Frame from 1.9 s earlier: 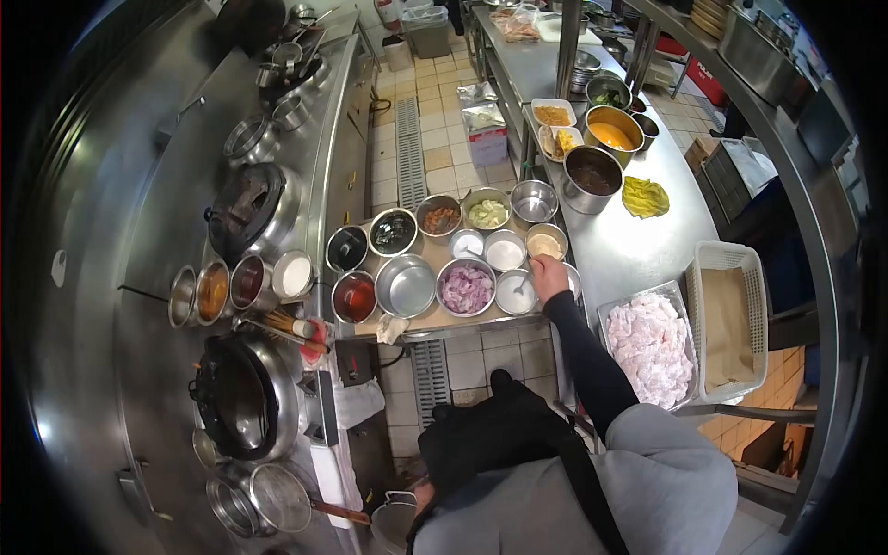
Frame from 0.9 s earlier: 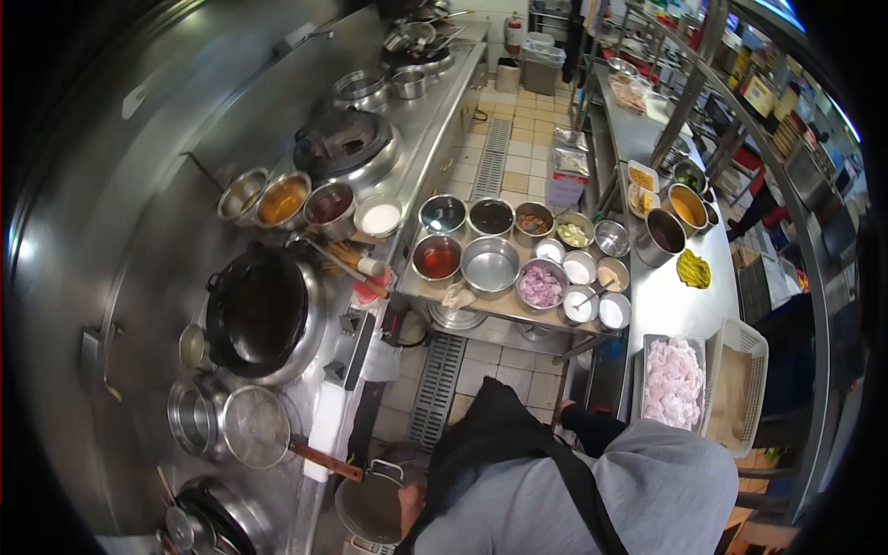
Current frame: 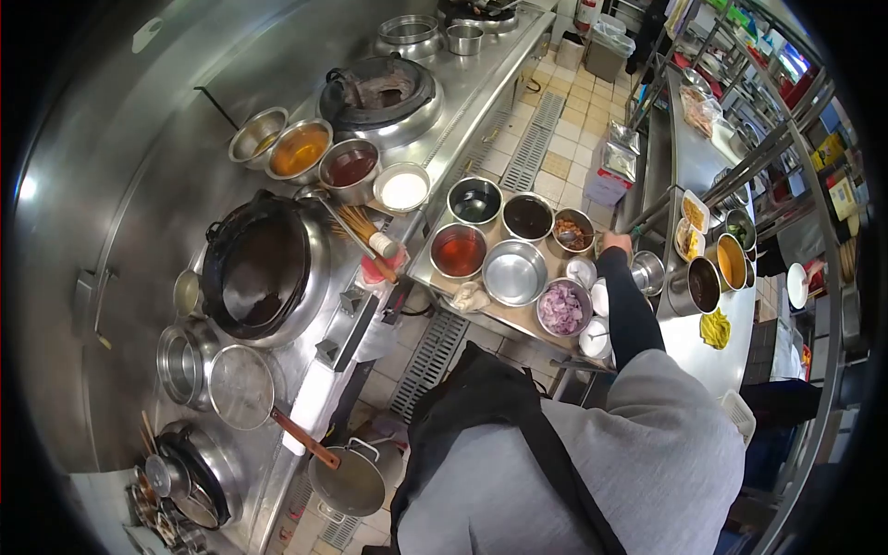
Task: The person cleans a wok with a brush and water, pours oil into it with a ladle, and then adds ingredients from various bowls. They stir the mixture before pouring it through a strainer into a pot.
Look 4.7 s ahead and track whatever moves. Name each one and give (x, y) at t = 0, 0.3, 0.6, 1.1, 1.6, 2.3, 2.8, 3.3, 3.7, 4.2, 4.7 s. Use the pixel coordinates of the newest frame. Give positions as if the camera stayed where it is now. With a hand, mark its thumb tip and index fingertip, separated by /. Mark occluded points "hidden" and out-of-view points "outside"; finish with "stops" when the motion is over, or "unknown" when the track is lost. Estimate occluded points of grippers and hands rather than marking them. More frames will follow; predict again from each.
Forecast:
left hand: (417, 467)/(415, 468) (422, 458)/(419, 459) (422, 450)/(419, 451) (430, 448)/(427, 452) (433, 445)/(430, 449) (429, 440)/(429, 443) (438, 446)/(438, 444) (443, 453)/(439, 451) (465, 467)/(457, 468) (449, 461)/(442, 463) (444, 448)/(450, 454)
right hand: (610, 233)/(613, 235) (590, 221)/(588, 222) (578, 231)/(574, 228) (591, 225)/(591, 225) (579, 229)/(576, 225) (584, 230)/(581, 229) (590, 232)/(604, 221) (483, 298)/(481, 294) (460, 328)/(460, 325) (460, 326)/(460, 322) (471, 333)/(470, 328)

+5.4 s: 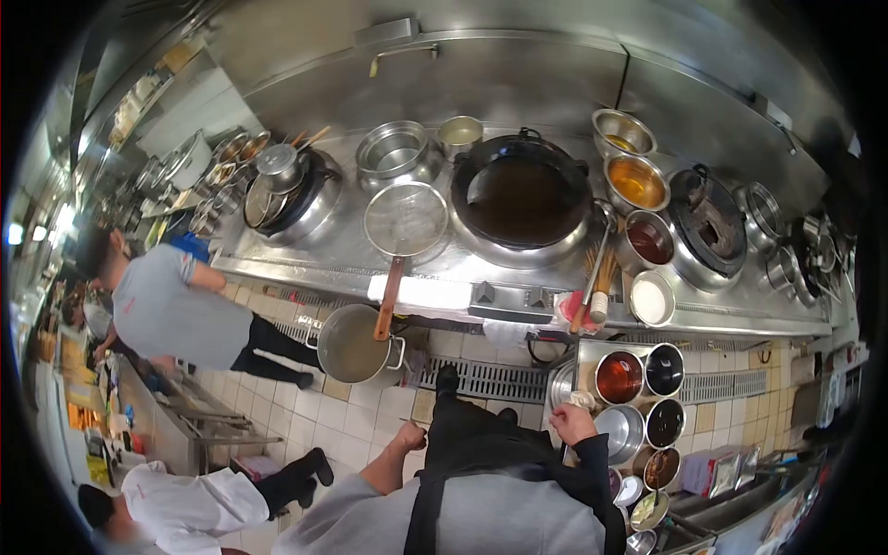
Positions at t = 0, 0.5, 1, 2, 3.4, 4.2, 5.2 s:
left hand: (425, 434)/(423, 440) (412, 450)/(412, 448) (394, 408)/(396, 409) (404, 441)/(404, 447) (415, 295)/(415, 285) (418, 312)/(419, 297) (418, 313)/(418, 297)
right hand: (552, 418)/(555, 413) (535, 399)/(539, 395) (516, 376)/(521, 373) (490, 344)/(492, 346) (508, 410)/(509, 413) (507, 388)/(504, 393) (511, 409)/(512, 408)

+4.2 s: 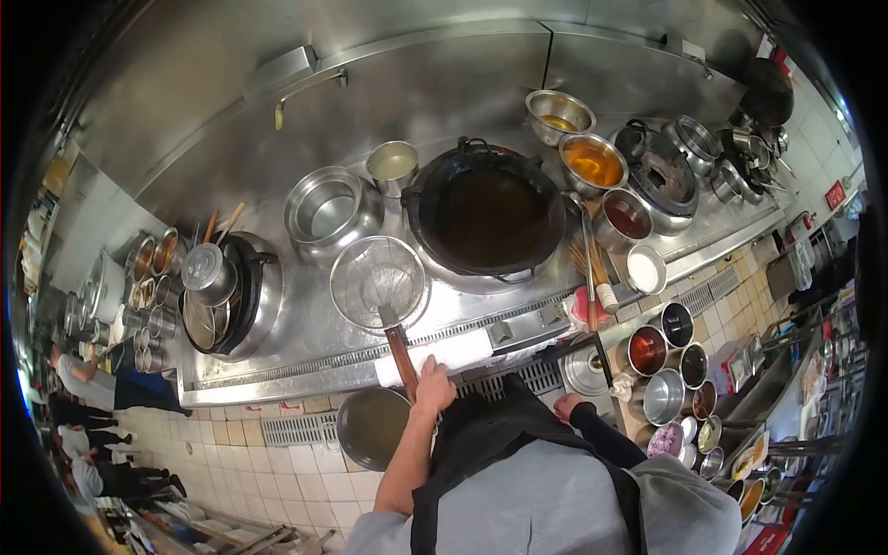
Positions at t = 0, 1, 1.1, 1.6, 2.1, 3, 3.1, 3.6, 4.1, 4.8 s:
left hand: (451, 383)/(441, 367) (451, 384)/(441, 367) (452, 384)/(442, 367) (406, 431)/(403, 432) (515, 543)/(523, 536) (530, 530)/(536, 522) stops

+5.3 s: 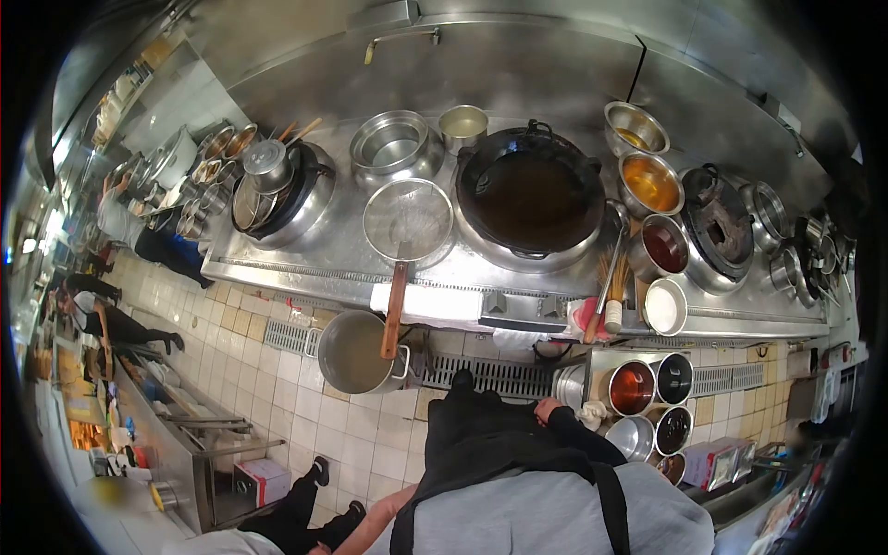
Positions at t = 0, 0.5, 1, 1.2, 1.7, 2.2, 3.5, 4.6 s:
left hand: (430, 501)/(441, 497) (404, 454)/(405, 453) (420, 463)/(424, 464) (421, 464)/(422, 462) (419, 449)/(423, 450) stops

